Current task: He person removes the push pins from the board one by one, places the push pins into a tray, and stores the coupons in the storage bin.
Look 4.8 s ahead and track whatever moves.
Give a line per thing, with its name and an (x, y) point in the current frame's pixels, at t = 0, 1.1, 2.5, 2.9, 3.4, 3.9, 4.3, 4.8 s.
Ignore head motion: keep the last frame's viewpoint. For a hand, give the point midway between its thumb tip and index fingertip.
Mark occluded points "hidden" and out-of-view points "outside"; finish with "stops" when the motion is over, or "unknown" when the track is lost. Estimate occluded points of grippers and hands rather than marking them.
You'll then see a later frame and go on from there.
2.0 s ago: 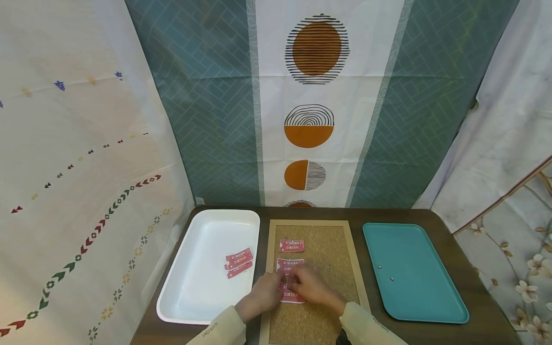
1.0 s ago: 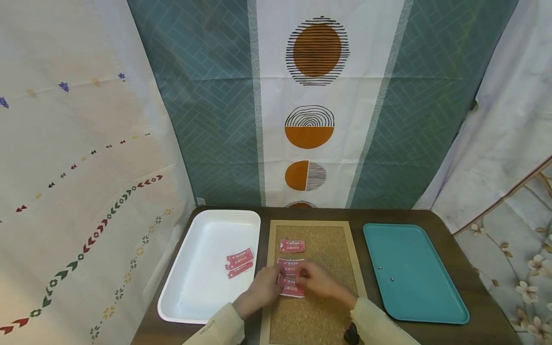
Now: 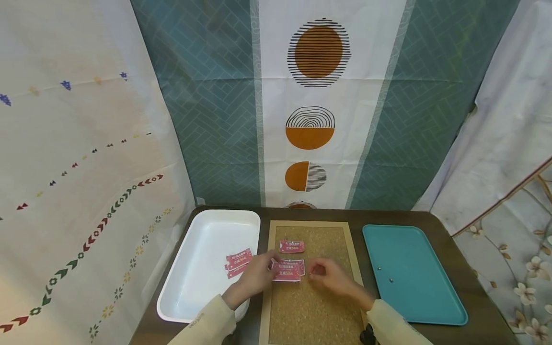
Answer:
pink coupon: (287, 273) (276, 260) (257, 253) (249, 250) (241, 251) (238, 253) (239, 254) (241, 257)
small metal push pin: (310, 274) (328, 269) (347, 268) (353, 268) (367, 268) (379, 269) (385, 272) (385, 276)
left hand: (278, 267) (266, 257) (246, 250) (237, 249) (228, 251) (224, 252) (224, 254) (224, 257)
right hand: (307, 275) (324, 271) (345, 270) (351, 270) (365, 269) (378, 272) (384, 275) (383, 279)

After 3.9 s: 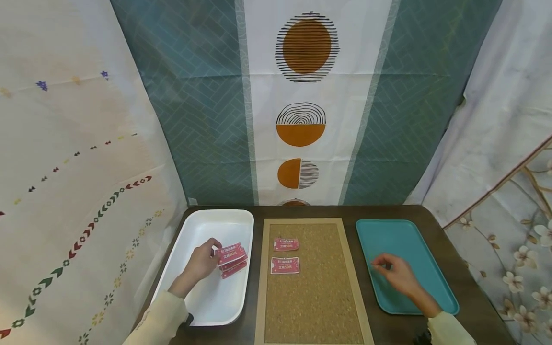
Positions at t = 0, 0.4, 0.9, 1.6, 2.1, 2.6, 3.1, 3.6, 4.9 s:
small metal push pin: (373, 265) (379, 267) (378, 270) stops
left hand: (217, 253) (217, 255) (217, 258) (217, 259) (221, 252) (238, 244) (256, 241) (269, 245) (275, 260)
right hand: (372, 267) (377, 270) (376, 274) (375, 271) (362, 262) (340, 257) (320, 253) (305, 256) (283, 257)

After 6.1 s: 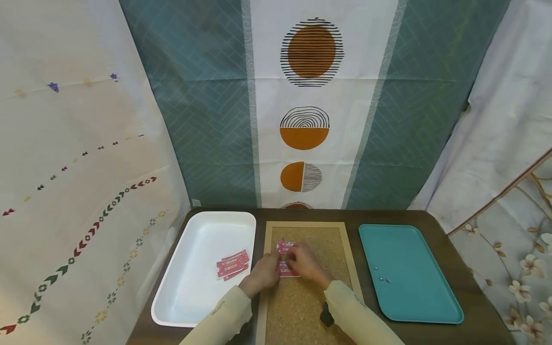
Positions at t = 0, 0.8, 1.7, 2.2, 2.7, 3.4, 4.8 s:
pink coupon: (287, 269) (287, 269) (287, 269) (287, 270) (287, 270) (287, 269) (280, 252)
small metal push pin: (287, 262) (287, 262) (287, 261) (288, 262) (287, 262) (286, 260) (308, 256)
left hand: (277, 265) (278, 266) (278, 267) (279, 266) (278, 267) (278, 266) (270, 248)
right hand: (285, 262) (285, 262) (285, 263) (285, 263) (285, 263) (284, 263) (306, 256)

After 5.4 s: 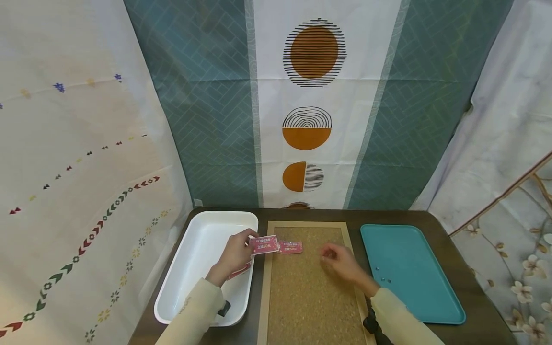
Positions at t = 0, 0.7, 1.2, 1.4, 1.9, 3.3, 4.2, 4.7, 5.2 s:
pink coupon: (264, 244) (245, 241) (239, 246) (239, 251) (236, 256) (233, 261) stops
small metal push pin: (322, 257) (334, 259) (340, 261) (345, 261) (354, 261) (384, 270) hidden hidden (382, 270)
left hand: (255, 241) (235, 239) (229, 245) (228, 249) (227, 252) (226, 257) (246, 239) (263, 234) (272, 235)
right hand: (319, 257) (332, 260) (339, 262) (344, 261) (353, 261) (382, 271) (354, 250) (331, 246) (320, 245)

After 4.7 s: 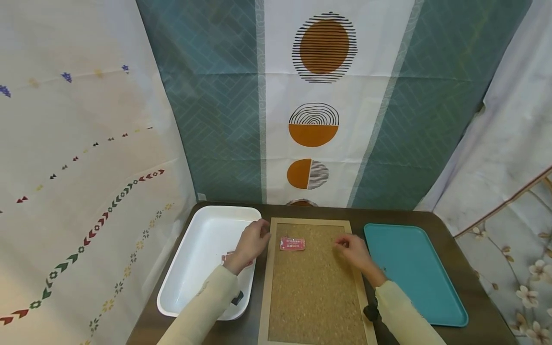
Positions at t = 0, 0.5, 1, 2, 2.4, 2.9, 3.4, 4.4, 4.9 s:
left hand: (267, 231) (276, 232) (281, 234) (282, 242) stops
right hand: (334, 245) (323, 243) (314, 240) (294, 239) stops

